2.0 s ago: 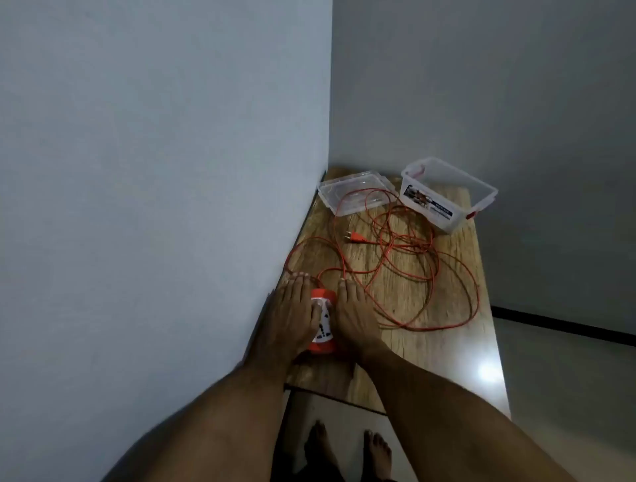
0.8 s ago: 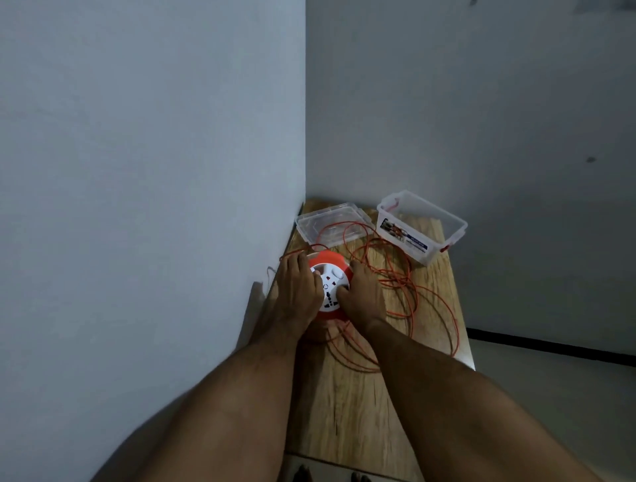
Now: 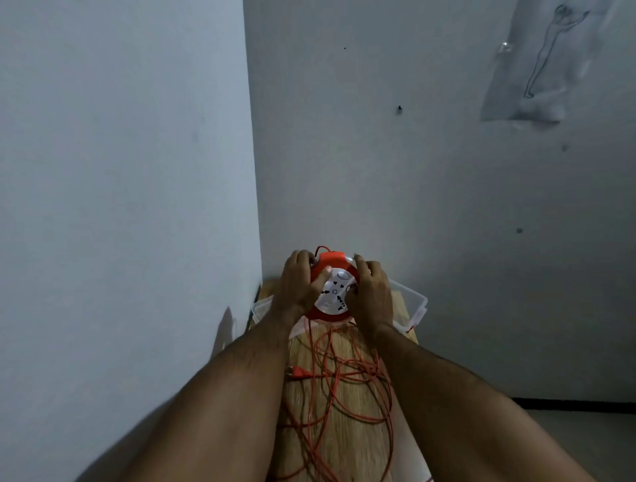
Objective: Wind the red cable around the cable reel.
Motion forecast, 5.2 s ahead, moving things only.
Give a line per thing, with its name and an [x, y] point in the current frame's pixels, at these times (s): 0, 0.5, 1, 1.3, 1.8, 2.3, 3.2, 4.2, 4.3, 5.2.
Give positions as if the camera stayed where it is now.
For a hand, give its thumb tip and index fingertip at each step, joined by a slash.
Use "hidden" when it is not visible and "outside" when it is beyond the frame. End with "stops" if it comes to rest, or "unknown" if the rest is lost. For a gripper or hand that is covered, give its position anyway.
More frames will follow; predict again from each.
red and white cable reel: [333, 288] [343, 271] [346, 266] [348, 260] [337, 257] [331, 266] [326, 295] [323, 314] [326, 312] [319, 318]
red cable with plug: [336, 380] [340, 367] [346, 361] [349, 367] [341, 365] [338, 370] [334, 378] [329, 395] stops
left hand: [328, 266]/[316, 262] [348, 238]/[340, 246] [360, 235]/[353, 236] [354, 229]/[344, 239] [352, 225]/[344, 236] [350, 231]/[337, 243] [347, 257]/[337, 269] [350, 283]/[339, 290] stops
right hand: [352, 286]/[358, 257] [366, 266]/[372, 238] [342, 284]/[345, 246] [336, 257]/[357, 244] [344, 252]/[349, 242] [347, 294]/[323, 268] [319, 281]/[345, 275] [314, 319]/[327, 296] [314, 311]/[332, 292] [328, 341]/[313, 325]

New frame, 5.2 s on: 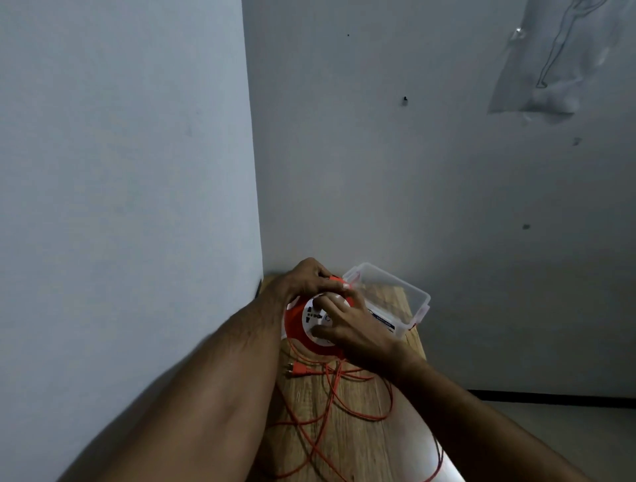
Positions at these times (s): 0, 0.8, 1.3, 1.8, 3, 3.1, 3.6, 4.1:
red and white cable reel: [319, 318] [328, 310] [322, 306] [323, 313] [326, 313] [326, 313] [328, 310] [332, 310]
left hand: [349, 284]/[338, 292] [354, 281]/[346, 283] [346, 273]/[337, 279] [352, 281]/[340, 287] [356, 279]/[344, 286] [358, 281]/[346, 288] [356, 281]/[348, 281] [360, 286]/[347, 289]
right hand: [328, 341]/[313, 326] [316, 307]/[336, 291] [321, 337]/[311, 314] [320, 341]/[321, 295] [334, 344]/[318, 321] [336, 345]/[320, 323] [321, 325]/[330, 292] [334, 297]/[352, 308]

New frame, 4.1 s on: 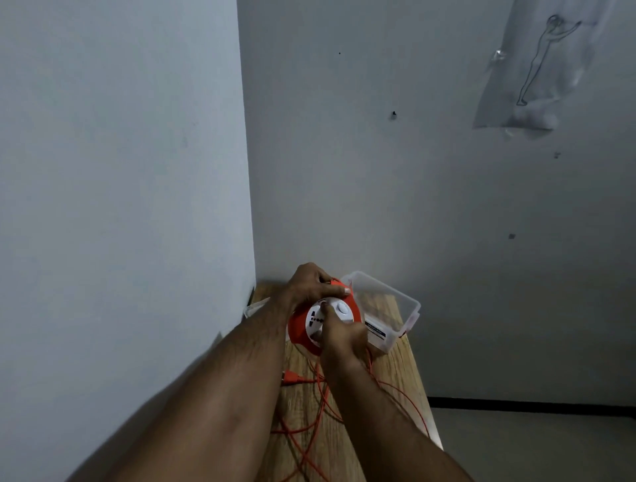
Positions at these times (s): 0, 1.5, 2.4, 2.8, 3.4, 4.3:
red cable with plug: [321, 405] [324, 406] [324, 399] [324, 397] [322, 392] [323, 391]
right hand: [325, 304]/[343, 315] [325, 303]/[346, 313] [330, 348]/[312, 326] [315, 317]/[332, 298] [311, 337]/[310, 320] [316, 308]/[337, 297]

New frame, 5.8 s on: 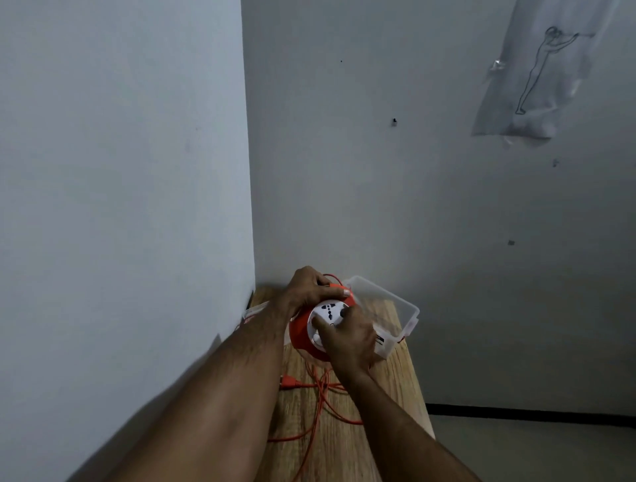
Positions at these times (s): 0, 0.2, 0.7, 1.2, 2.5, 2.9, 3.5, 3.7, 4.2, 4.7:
red and white cable reel: [325, 320] [324, 323] [316, 325] [316, 327] [315, 326] [316, 325] [321, 328] [314, 325] [315, 335] [320, 330]
left hand: [351, 295]/[339, 298] [351, 298]/[337, 301] [346, 292]/[334, 299] [345, 298]/[336, 301] [342, 294]/[333, 296] [343, 295]/[330, 300] [347, 303]/[334, 305] [341, 296]/[328, 303] [342, 304]/[331, 309] [346, 301]/[334, 304]
right hand: [315, 314]/[337, 308] [321, 310]/[342, 320] [322, 354]/[308, 339] [324, 349]/[310, 332] [322, 354]/[308, 336] [314, 346]/[312, 316] [320, 313]/[340, 320] [316, 313]/[321, 313] [326, 355]/[312, 346] [314, 348]/[315, 316]

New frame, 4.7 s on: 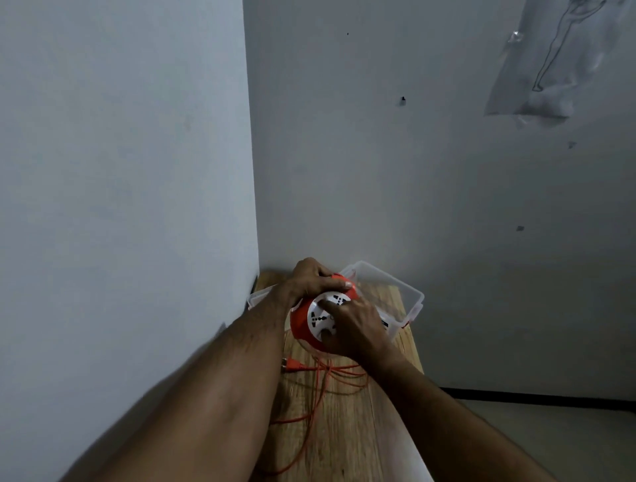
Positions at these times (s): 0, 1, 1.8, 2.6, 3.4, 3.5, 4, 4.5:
red cable with plug: [324, 383] [317, 394] [318, 391] [313, 388] [318, 374] [318, 370] [308, 367] [304, 366]
left hand: [350, 285]/[339, 289] [348, 290]/[335, 293] [350, 289]/[337, 292] [350, 288]/[335, 294] [350, 285]/[341, 288] [354, 284]/[344, 286] [354, 301]/[344, 300] [350, 291]/[339, 294]
right hand: [318, 332]/[319, 300] [321, 349]/[309, 332] [312, 326]/[327, 300] [315, 314]/[319, 308] [318, 337]/[320, 302] [315, 326]/[326, 298] [334, 304]/[339, 323] [311, 342]/[313, 324]

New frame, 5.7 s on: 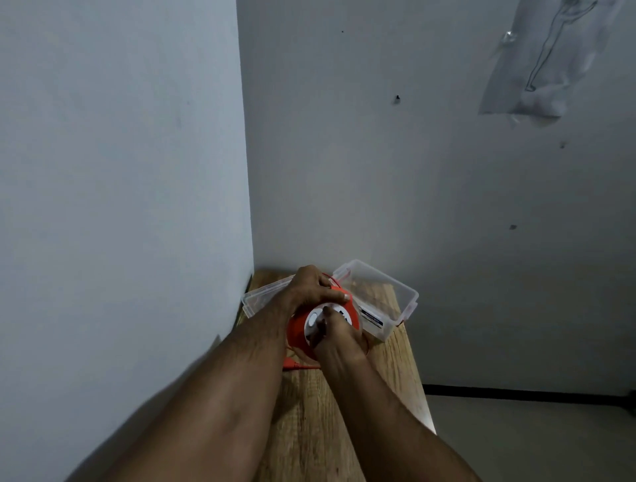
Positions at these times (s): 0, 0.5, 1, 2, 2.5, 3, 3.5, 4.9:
red cable with plug: [301, 367] [299, 365] [297, 365] [298, 366] [297, 367] [294, 366] [289, 363] [292, 367]
left hand: [348, 301]/[338, 296] [340, 289]/[330, 288] stops
right hand: [323, 308]/[322, 318] [308, 352]/[305, 326] [320, 357]/[303, 329] [328, 304]/[345, 312] [319, 359]/[300, 325] [303, 345]/[307, 311] [307, 315]/[335, 307] [322, 353]/[310, 321]

